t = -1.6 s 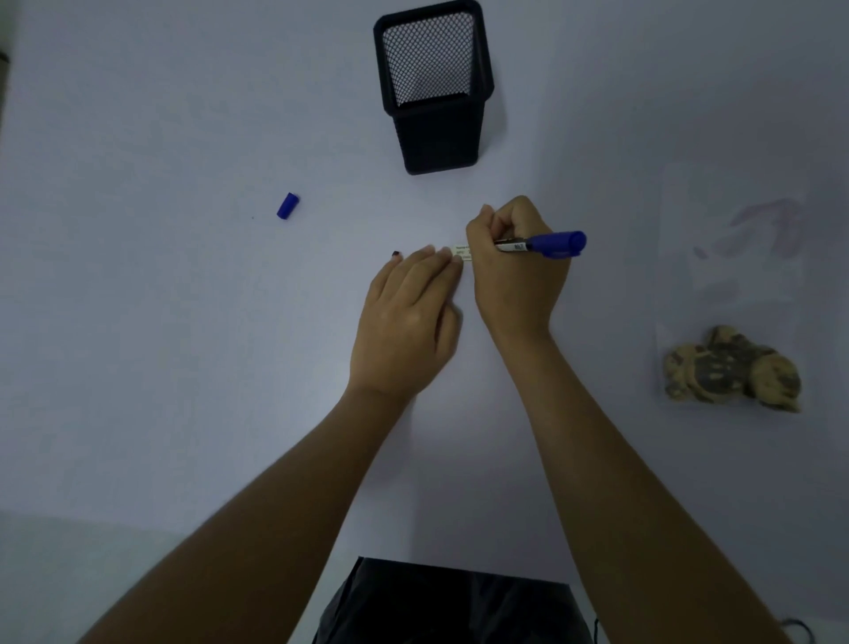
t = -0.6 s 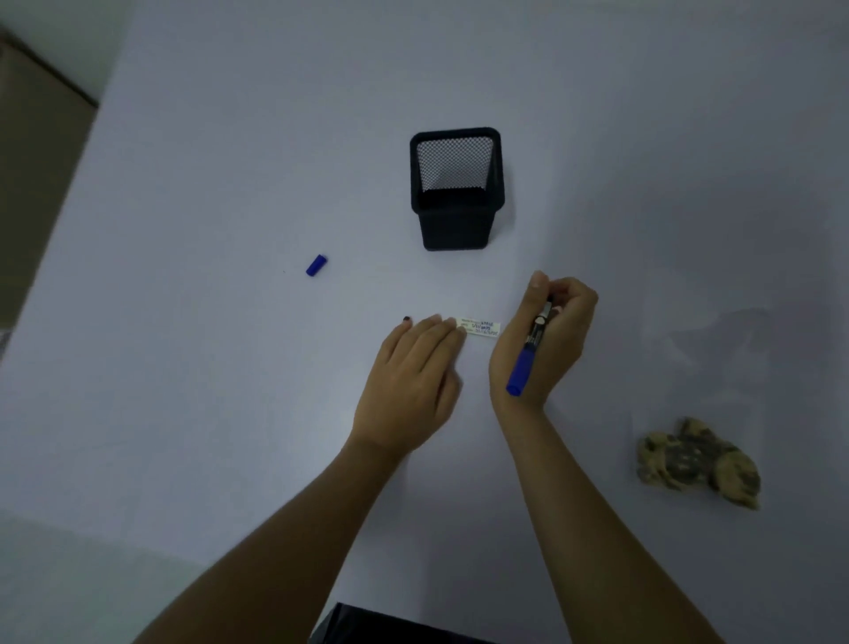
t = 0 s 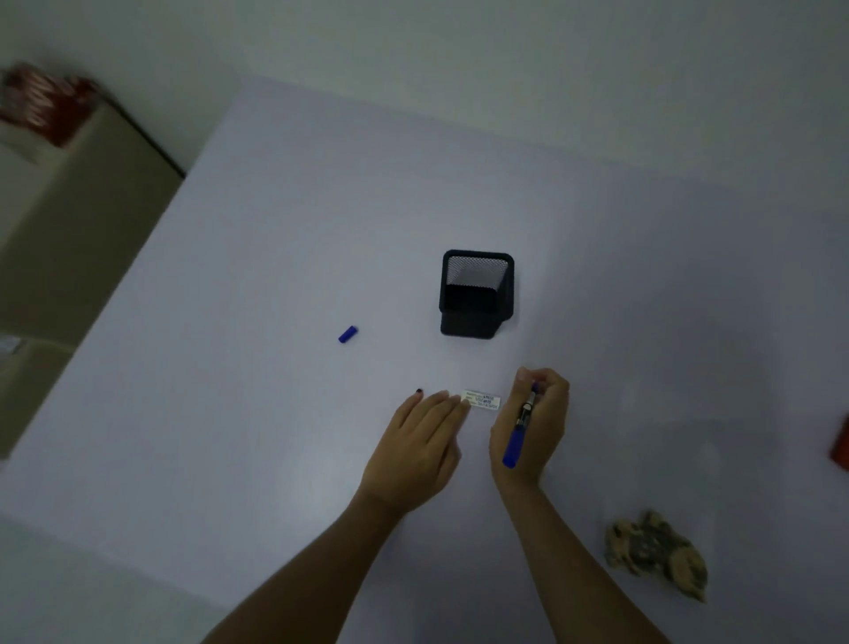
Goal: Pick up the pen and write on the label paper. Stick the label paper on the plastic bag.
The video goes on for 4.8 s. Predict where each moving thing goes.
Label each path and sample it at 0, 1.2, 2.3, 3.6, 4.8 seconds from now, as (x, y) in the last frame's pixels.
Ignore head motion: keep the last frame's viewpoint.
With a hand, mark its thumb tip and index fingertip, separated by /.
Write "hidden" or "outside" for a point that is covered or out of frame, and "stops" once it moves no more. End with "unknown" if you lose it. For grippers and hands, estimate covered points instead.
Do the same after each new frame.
blue marker pen: (521, 425) (533, 440) (499, 346) (511, 294) (482, 301)
small blue pen cap: (348, 335) (346, 331) (390, 318) hidden hidden
small written label: (483, 400) (483, 400) (483, 400) (483, 400) (457, 410)
left hand: (454, 439)/(463, 407) (357, 340)/(343, 322) (361, 316)/(382, 306) (388, 332)/(390, 314) (439, 407)/(445, 379)
right hand: (527, 371)/(528, 379) (508, 390)/(516, 411) (433, 303)/(395, 311) (496, 285)/(491, 291) (468, 465)/(478, 406)

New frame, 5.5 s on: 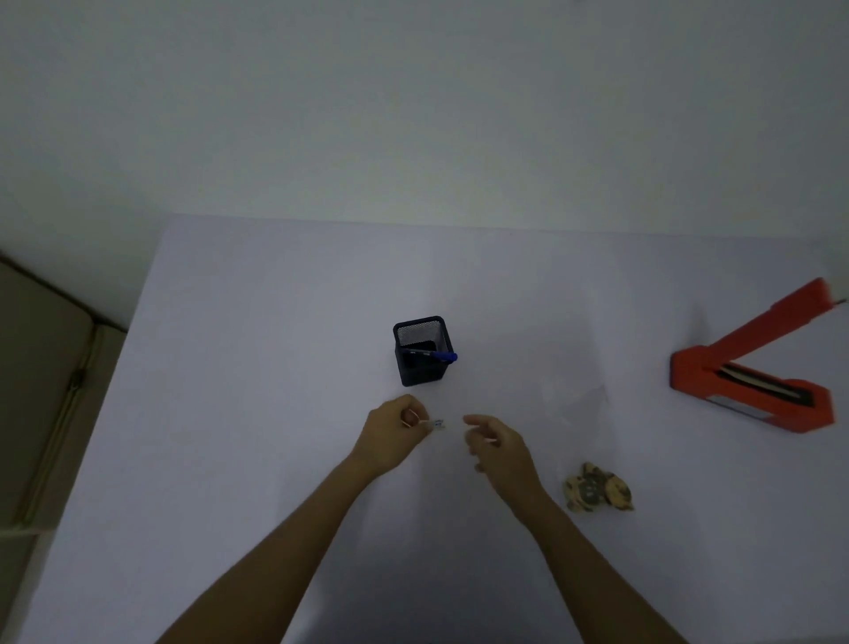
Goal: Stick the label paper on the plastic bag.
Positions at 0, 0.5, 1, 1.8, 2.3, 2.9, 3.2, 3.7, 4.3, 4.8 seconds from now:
small written label: (434, 424) (420, 428) (411, 449) (421, 446) (399, 448) (425, 449) (391, 435) (337, 435) (512, 419) (650, 434)
white label backing strip: hidden hidden hidden hidden hidden hidden (435, 393) (426, 457) stops
left hand: (429, 422)/(424, 425) (419, 410)/(420, 410) (413, 416)/(414, 415) (439, 412)/(441, 383) (440, 406)/(438, 371) (431, 405)/(437, 378) (398, 391)/(406, 373) (345, 405)/(348, 389) (484, 406)/(484, 379) (584, 422)/(593, 406)
right hand: (471, 433)/(463, 418) (444, 411)/(433, 418) (446, 417)/(433, 422) (448, 389)/(436, 399) (450, 387)/(433, 397) (455, 395)/(440, 406) (460, 402)/(447, 413) (448, 471)/(444, 488) (501, 393)/(483, 403) (629, 438)/(623, 442)

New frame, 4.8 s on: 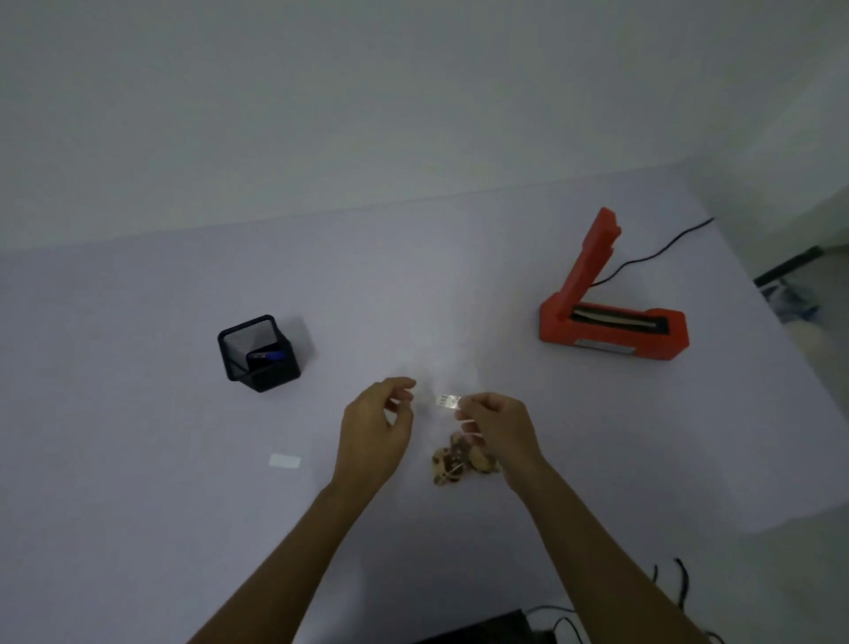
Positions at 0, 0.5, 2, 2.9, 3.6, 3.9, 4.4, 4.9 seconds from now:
left hand: (405, 399)/(414, 380) (421, 381)/(428, 380) (439, 401)/(428, 383) (438, 400)/(428, 383) (452, 400)/(427, 382) (453, 399)/(425, 381) (456, 396)/(423, 378) (443, 396)/(427, 382)
right hand: (464, 403)/(458, 409) (453, 389)/(458, 399) (467, 385)/(468, 383) (464, 394)/(472, 397) (462, 390)/(472, 396) (463, 391)/(472, 396) (461, 389)/(471, 397) (459, 386)/(484, 399)

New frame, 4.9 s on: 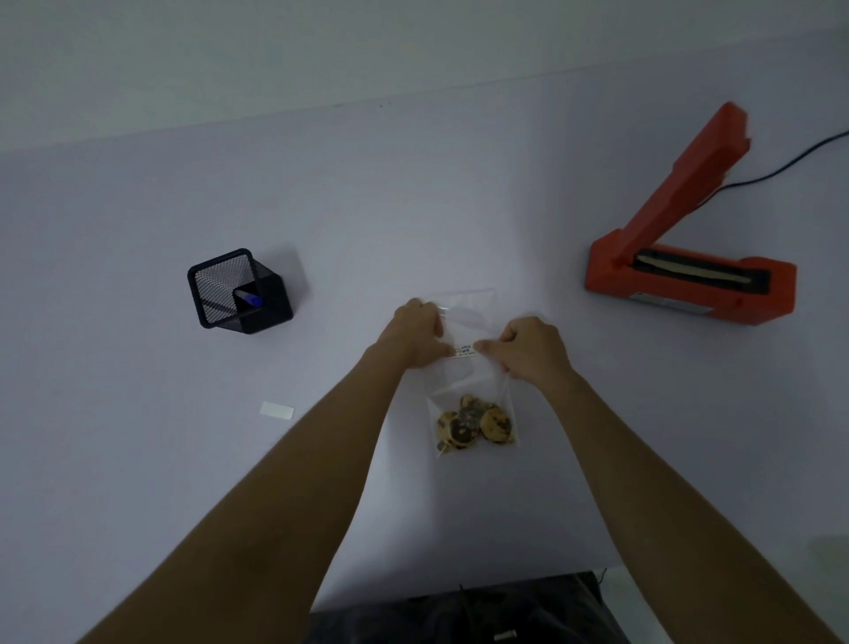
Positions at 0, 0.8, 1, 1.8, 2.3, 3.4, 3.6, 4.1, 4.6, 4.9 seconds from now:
small written label: (464, 349) (464, 351) (464, 351) (459, 353) (462, 354) (419, 210) stops
clear plastic bag of cookies: (470, 378) (470, 378) (470, 378) (465, 379) (466, 379) (419, 239) stops
left hand: (455, 352)/(437, 334) (449, 354)/(437, 334) (446, 351)/(437, 336) (447, 399)/(434, 355) (446, 434)/(427, 392) (385, 341)/(361, 302) (376, 398)/(355, 363) (422, 387)/(394, 334) (623, 260)/(598, 199) (685, 270)/(668, 199)
right hand: (474, 342)/(504, 360) (457, 359)/(495, 346) (460, 358)/(495, 349) (476, 383)/(484, 338) (495, 432)/(507, 387) (452, 353)/(478, 308) (450, 427)/(480, 377) (581, 423)/(627, 373) (743, 373)/(792, 321) (757, 387)/(771, 311)

